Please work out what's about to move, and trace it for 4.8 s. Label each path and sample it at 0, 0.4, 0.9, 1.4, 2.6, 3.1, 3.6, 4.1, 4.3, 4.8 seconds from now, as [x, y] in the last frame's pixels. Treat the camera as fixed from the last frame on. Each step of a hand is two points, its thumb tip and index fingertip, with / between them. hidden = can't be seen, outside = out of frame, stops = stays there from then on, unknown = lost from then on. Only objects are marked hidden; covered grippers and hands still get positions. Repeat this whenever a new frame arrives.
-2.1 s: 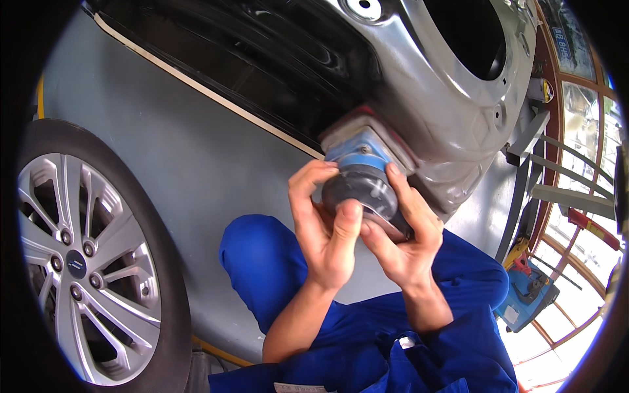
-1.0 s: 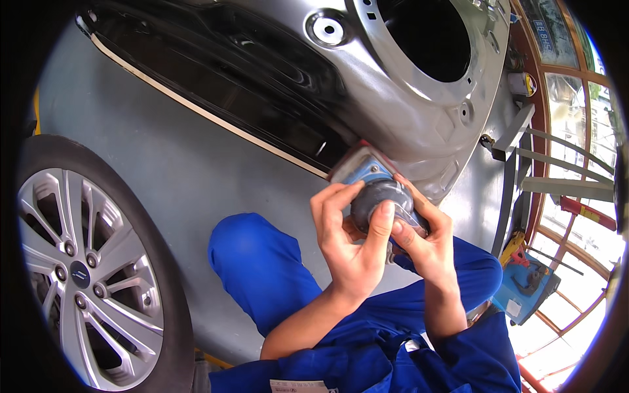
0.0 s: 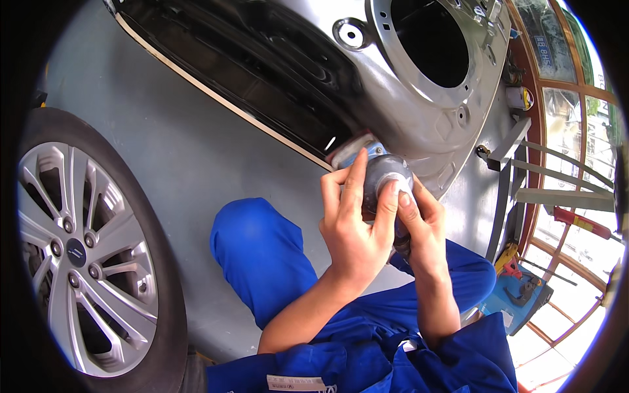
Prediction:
blue and black pneumatic sander: [379, 174] [379, 187] [377, 194] [389, 228] [384, 220] [395, 222] [398, 225] [387, 213] [395, 220] [378, 203]
red sanding pad: [354, 142] [373, 147] [369, 153] [374, 203] [399, 203] [394, 201] [397, 205] [356, 204] [367, 215] [344, 201]
left hand: [395, 188]/[366, 155] [381, 208]/[360, 176] [374, 215]/[358, 186] [397, 249]/[377, 223] [378, 228]/[365, 212] [396, 232]/[379, 212] [398, 236]/[382, 217] [403, 222]/[378, 196] [418, 238]/[396, 208] [407, 224]/[375, 195]
right hand: [399, 196]/[396, 168] [387, 220]/[406, 178] [378, 228]/[398, 184] [399, 251]/[404, 220] [398, 235]/[395, 213] [409, 234]/[405, 217] [414, 236]/[408, 219] [414, 210]/[397, 222] [428, 219]/[411, 222] [414, 202]/[397, 202]

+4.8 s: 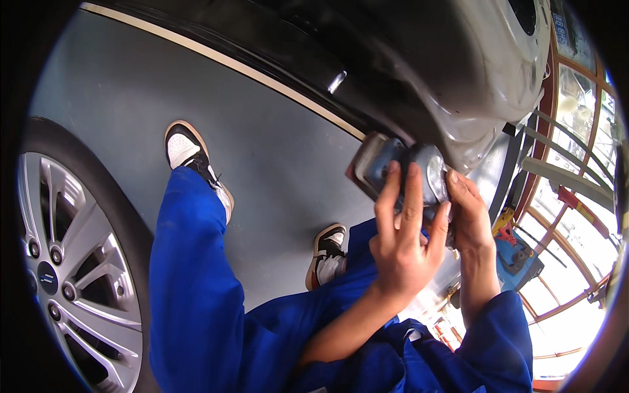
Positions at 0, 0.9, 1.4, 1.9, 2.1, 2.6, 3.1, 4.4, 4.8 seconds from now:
blue and black pneumatic sander: [406, 172] [410, 178] [413, 180] [389, 166] [364, 153] [348, 139] [338, 134] [269, 87] [393, 178]
red sanding pad: [359, 166] [365, 166] [369, 166] [342, 152] [316, 139] [297, 129] [285, 123] [217, 95] [360, 151]
left hand: [445, 207]/[409, 166] [442, 208]/[407, 178] [440, 209]/[405, 179] [417, 199]/[374, 170] [394, 188]/[344, 160] [378, 169]/[326, 142] [366, 166]/[306, 139] [289, 100]/[235, 88] [416, 209]/[375, 183]
right hand: [452, 175]/[426, 171] [452, 186]/[428, 176] [451, 185]/[428, 170] [428, 176]/[406, 158] [405, 166]/[382, 152] [394, 148]/[369, 138] [383, 142]/[359, 126] [323, 76]/[303, 92] [423, 200]/[412, 164]

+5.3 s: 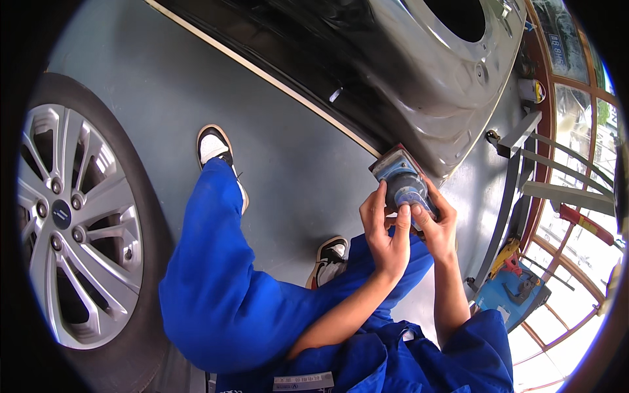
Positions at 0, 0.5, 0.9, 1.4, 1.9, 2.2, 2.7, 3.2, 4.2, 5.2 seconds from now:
blue and black pneumatic sander: [403, 184] [413, 185] [410, 175] [392, 153] [375, 132] [381, 138] [361, 117] [370, 128] [357, 125] [358, 121]
red sanding pad: [391, 154] [400, 158] [389, 153] [365, 134] [347, 114] [352, 120] [331, 102] [340, 112] [326, 107] [327, 106]
left hand: [404, 208]/[381, 183] [415, 206]/[393, 182] [417, 198]/[392, 174] [403, 173]/[377, 148] [389, 152]/[355, 130] [391, 156]/[360, 134] [378, 135]/[344, 115] [386, 144]/[352, 124] [370, 142]/[336, 123] [373, 136]/[337, 116]
right hand: [411, 208]/[420, 177] [422, 202]/[427, 173] [425, 186]/[424, 163] [414, 166]/[407, 148] [400, 146]/[396, 127] [404, 151]/[399, 134] [392, 130]/[383, 119] [396, 135]/[389, 122] [384, 130]/[376, 118] [385, 132]/[380, 119]

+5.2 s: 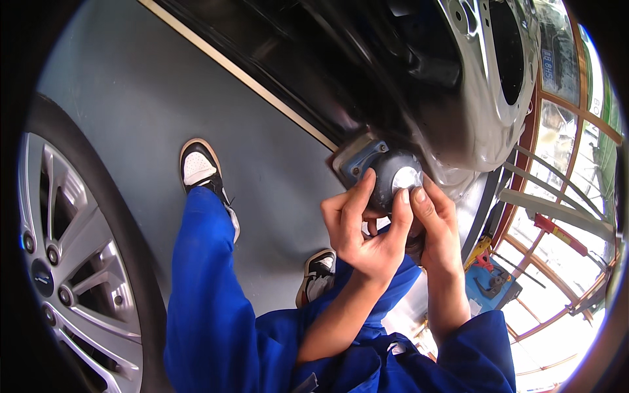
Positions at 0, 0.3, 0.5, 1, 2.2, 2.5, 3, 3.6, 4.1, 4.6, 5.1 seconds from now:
blue and black pneumatic sander: [384, 171] [379, 168] [371, 158] [366, 157] [342, 135] [327, 114] [344, 134] [317, 108] [336, 107] [337, 106] [316, 89]
red sanding pad: [349, 147] [345, 139] [337, 127] [336, 122] [306, 100] [289, 83] [303, 104] [274, 83] [291, 83] [292, 85] [277, 68]
left hand: [401, 191]/[368, 171] [390, 192]/[358, 165] [384, 180]/[346, 155] [376, 181]/[341, 154] [364, 172]/[314, 149] [351, 158]/[296, 135] [373, 170]/[318, 154] [346, 142]/[286, 129] [364, 145]/[311, 128] [364, 137]/[310, 122] [345, 124]/[291, 109]
right hand: [414, 189]/[401, 162] [409, 188]/[396, 162] [396, 183]/[386, 155] [386, 186]/[378, 160] [379, 157]/[360, 138] [363, 133]/[347, 115] [382, 150]/[360, 136] [357, 122]/[335, 113] [380, 122]/[353, 128] [382, 115]/[354, 122] [361, 102]/[337, 107]

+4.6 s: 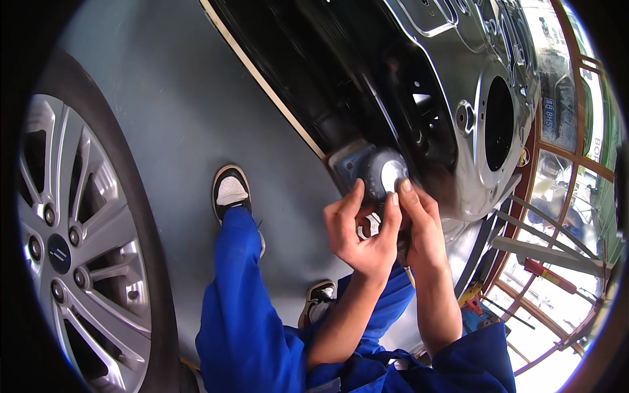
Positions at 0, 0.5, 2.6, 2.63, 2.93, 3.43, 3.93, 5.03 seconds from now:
blue and black pneumatic sander: [372, 171] [360, 156] [397, 257] [397, 257] [422, 281] [440, 293] [420, 287] [401, 227]
red sanding pad: [343, 149] [334, 134] [370, 232] [370, 234] [403, 251] [411, 246] [426, 259] [382, 202]
left hand: [388, 195]/[355, 180] [376, 184]/[341, 168] [343, 241]/[341, 224] [347, 244]/[350, 229] [383, 249]/[393, 250] [384, 247]/[395, 245] [385, 260]/[399, 257] [325, 198]/[369, 189]
right hand: [402, 181]/[381, 182] [390, 171]/[370, 170] [419, 294]/[403, 239] [422, 296]/[406, 242] [434, 311]/[425, 269] [448, 327]/[448, 277] [421, 316]/[425, 273] [412, 243]/[411, 217]

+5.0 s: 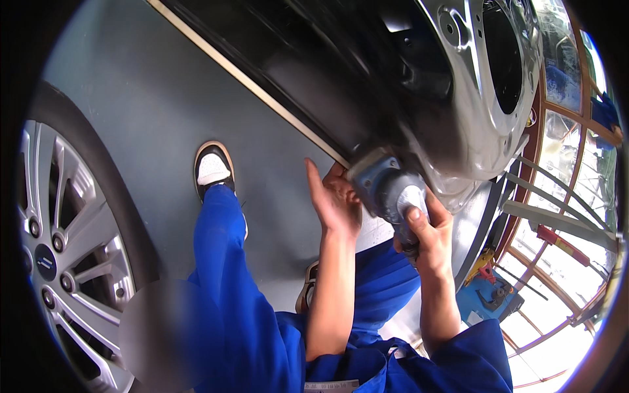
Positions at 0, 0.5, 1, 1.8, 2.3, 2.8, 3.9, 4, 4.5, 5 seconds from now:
blue and black pneumatic sander: [392, 190] [377, 173] [343, 133] [368, 167] [330, 129] [330, 119] [353, 221] [361, 227] [339, 235] [341, 224]
red sanding pad: [365, 160] [351, 141] [314, 99] [343, 131] [300, 94] [294, 83] [393, 207] [401, 204] [455, 182] [381, 211]
left hand: [300, 163]/[351, 148] [299, 165]/[352, 149] [306, 162]/[340, 139] [289, 167]/[337, 145] [297, 165]/[338, 145] [302, 161]/[335, 141] [371, 238]/[326, 200] [377, 248]/[332, 202] [334, 257]/[305, 199] [346, 254]/[311, 196]
right hand: [406, 209]/[405, 176] [399, 198]/[397, 169] [369, 155]/[372, 128] [378, 180]/[377, 157] [342, 134]/[343, 112] [345, 118]/[338, 109] [396, 249]/[427, 203] [407, 232]/[418, 205] [458, 218]/[477, 189] [389, 286]/[402, 190]

